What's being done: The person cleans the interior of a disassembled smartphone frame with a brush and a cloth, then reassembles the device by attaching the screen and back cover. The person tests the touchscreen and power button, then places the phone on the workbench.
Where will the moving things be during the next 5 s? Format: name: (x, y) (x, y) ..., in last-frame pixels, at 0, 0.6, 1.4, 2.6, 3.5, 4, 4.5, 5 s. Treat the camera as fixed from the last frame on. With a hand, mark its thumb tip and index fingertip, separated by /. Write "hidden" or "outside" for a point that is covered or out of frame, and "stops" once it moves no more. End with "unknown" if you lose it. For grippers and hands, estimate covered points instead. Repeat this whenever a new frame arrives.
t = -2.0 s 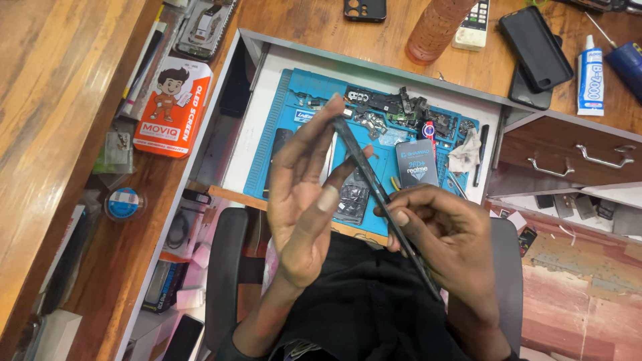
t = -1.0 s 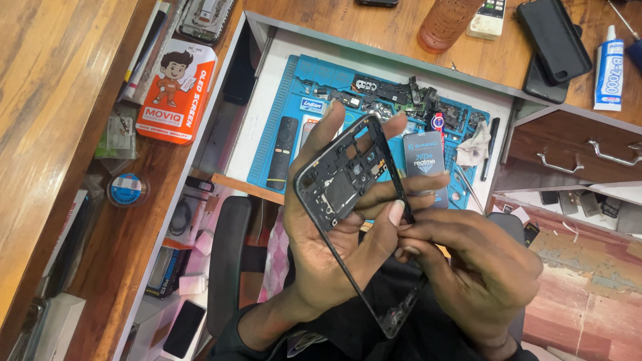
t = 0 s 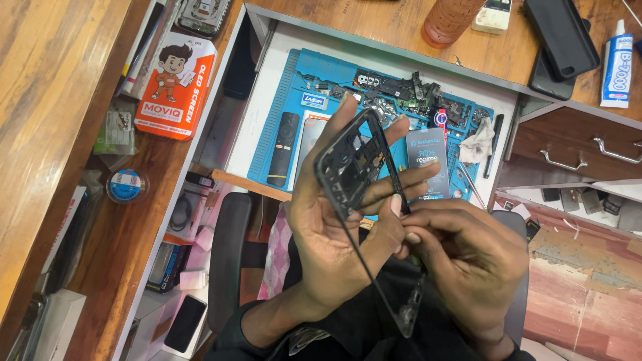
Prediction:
black phone mid-frame: (371, 216) (365, 217) (342, 184) (376, 174) (369, 164) (360, 185) (359, 206) (345, 196)
yellow and pink toothbrush: (472, 203) (472, 203) (472, 203) (472, 203) (472, 203) (450, 195) (414, 182) (392, 202)
realme phone screen assembly with battery: (427, 164) (427, 164) (427, 164) (427, 164) (445, 156) (432, 163) stops
left hand: (394, 197)/(343, 115) (392, 191)/(341, 115) (339, 157)/(280, 102) (402, 132)/(408, 128) (366, 120)/(381, 104) (344, 135)/(368, 92) (366, 177)/(369, 105) (353, 170)/(347, 96)
right hand: (408, 224)/(410, 214) (409, 226)/(416, 218) (384, 190)/(386, 186) (432, 216)/(456, 197) (451, 183)/(462, 171) (437, 210)/(444, 200) (419, 216)/(419, 188) (409, 241)/(397, 211)

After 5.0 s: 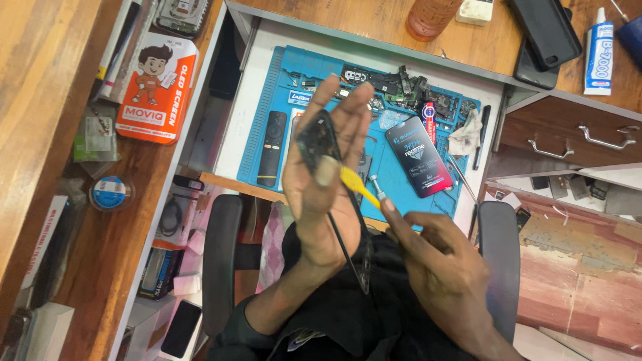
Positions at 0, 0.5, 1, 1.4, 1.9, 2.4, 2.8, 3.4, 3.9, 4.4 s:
black phone mid-frame: (336, 196) (336, 200) (334, 195) (338, 200) (347, 236) (370, 236) (381, 229) (342, 230) (352, 225) (356, 222)
yellow and pink toothbrush: (381, 207) (385, 208) (392, 214) (400, 236) (436, 251) (416, 250) (410, 229) (434, 241) (408, 241) (393, 240)
left hand: (343, 169)/(335, 93) (332, 183)/(328, 96) (337, 162)/(326, 88) (334, 181)/(331, 95) (326, 240)/(353, 81) (408, 300)/(359, 93) (407, 246)/(348, 94) (314, 259)/(325, 70) (348, 239)/(319, 76) (369, 233)/(337, 95)
right hand: (403, 236)/(389, 207) (395, 233)/(389, 201) (403, 240)/(388, 207) (419, 249)/(409, 222) (457, 251)/(467, 227) (438, 255)/(449, 239) (426, 255)/(428, 231) (463, 243)/(472, 221) (443, 247)/(447, 230) (429, 241)/(438, 227)

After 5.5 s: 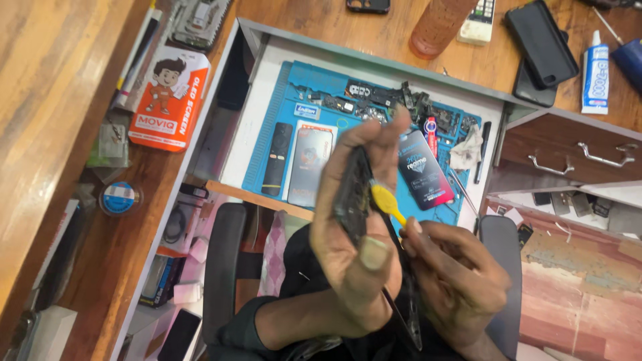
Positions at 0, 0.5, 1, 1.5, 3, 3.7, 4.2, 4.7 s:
black phone mid-frame: (375, 241) (336, 224) (343, 213) (352, 199) (304, 203) (306, 207) (325, 203) (330, 202)
yellow and pink toothbrush: (406, 225) (398, 222) (456, 209) (423, 212) hidden (419, 220) stops
tiny dark phone side button: hidden hidden hidden hidden hidden (355, 185) (391, 186) (378, 189)
left hand: (379, 229)/(366, 128) (359, 248)/(343, 116) (332, 210)/(325, 101) (359, 192)/(327, 91) (292, 168)/(288, 130) (295, 171)/(291, 130) (317, 164)/(320, 111) (336, 171)/(322, 105)
right hand: (412, 238)/(417, 220) (397, 236)/(399, 222) (462, 228)/(463, 198) (427, 222)/(431, 212) (389, 191)/(393, 173) (356, 188)/(359, 183) (407, 188)/(400, 186) (387, 195)/(389, 179)

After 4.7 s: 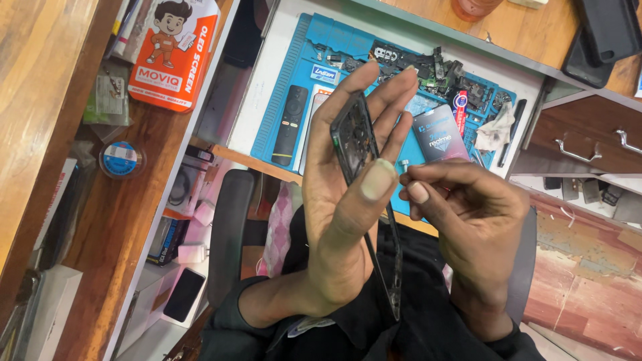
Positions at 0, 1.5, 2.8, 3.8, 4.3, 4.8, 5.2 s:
black phone mid-frame: (367, 199) (379, 206) (388, 204) (388, 210) (392, 223) (405, 231) (395, 230)
tiny dark phone side button: (404, 178) (415, 182) (425, 193) (398, 196) (402, 192) hidden hidden
left hand: (387, 167)/(363, 79) (424, 196)/(372, 85) (438, 202)/(383, 86) (437, 256)/(373, 95) (439, 317)/(375, 100) outside/(391, 163) (391, 221)/(404, 111)
right hand: (415, 186)/(418, 169) (426, 192)/(432, 176) (432, 195)/(447, 162) (406, 209)/(417, 186) (406, 202)/(415, 202) (408, 206)/(422, 196) (424, 206)/(427, 197)

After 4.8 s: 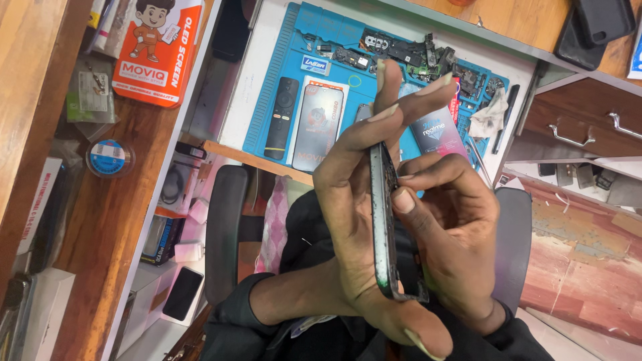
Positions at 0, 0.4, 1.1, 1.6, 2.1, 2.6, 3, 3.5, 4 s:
black phone mid-frame: (393, 223) (383, 222) (361, 206) (356, 202) (376, 204) (363, 199) (368, 192) (378, 189) (368, 174)
left hand: outside/(372, 153) (373, 214)/(387, 99) (400, 179)/(353, 99) (389, 171)/(329, 105) (390, 177)/(341, 111) (380, 164)/(340, 103) (379, 159)/(343, 94) (367, 168)/(357, 111) (349, 142)/(339, 105)
right hand: (398, 197)/(412, 186) (414, 197)/(417, 187) (412, 187)/(409, 177) (413, 182)/(406, 167) (406, 173)/(403, 165) (413, 177)/(409, 163) (408, 171)/(397, 154) (400, 177)/(392, 163) (421, 157)/(447, 130)

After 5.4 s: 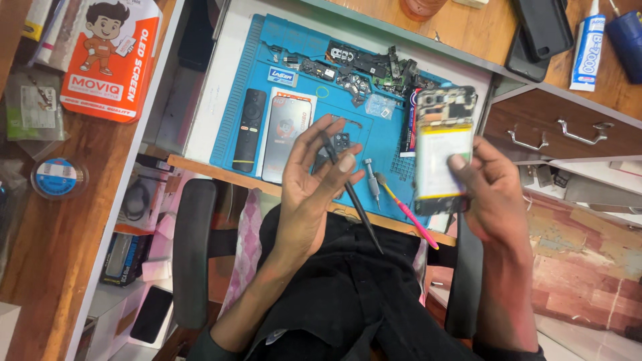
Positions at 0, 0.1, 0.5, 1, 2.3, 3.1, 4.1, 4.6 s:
black phone mid-frame: (351, 191) (356, 189) (356, 189) (363, 189) (356, 185) (377, 198) (371, 184) (358, 180)
realme phone screen assembly with battery: (443, 150) (431, 156) (387, 173) (377, 179) (359, 184) (377, 201) (371, 187) (359, 184)
left hand: (349, 164)/(330, 119) (355, 164)/(340, 118) (352, 159)/(337, 109) (352, 167)/(338, 114) (312, 153)/(332, 117) (327, 160)/(347, 160) (325, 157)/(343, 143) (306, 156)/(332, 145)
right hand: (453, 156)/(448, 137) (441, 170)/(437, 146) (397, 190)/(402, 162) (378, 197)/(387, 162) (370, 224)/(373, 181) (399, 216)/(391, 186) (393, 164)/(402, 141) (380, 189)/(393, 171)

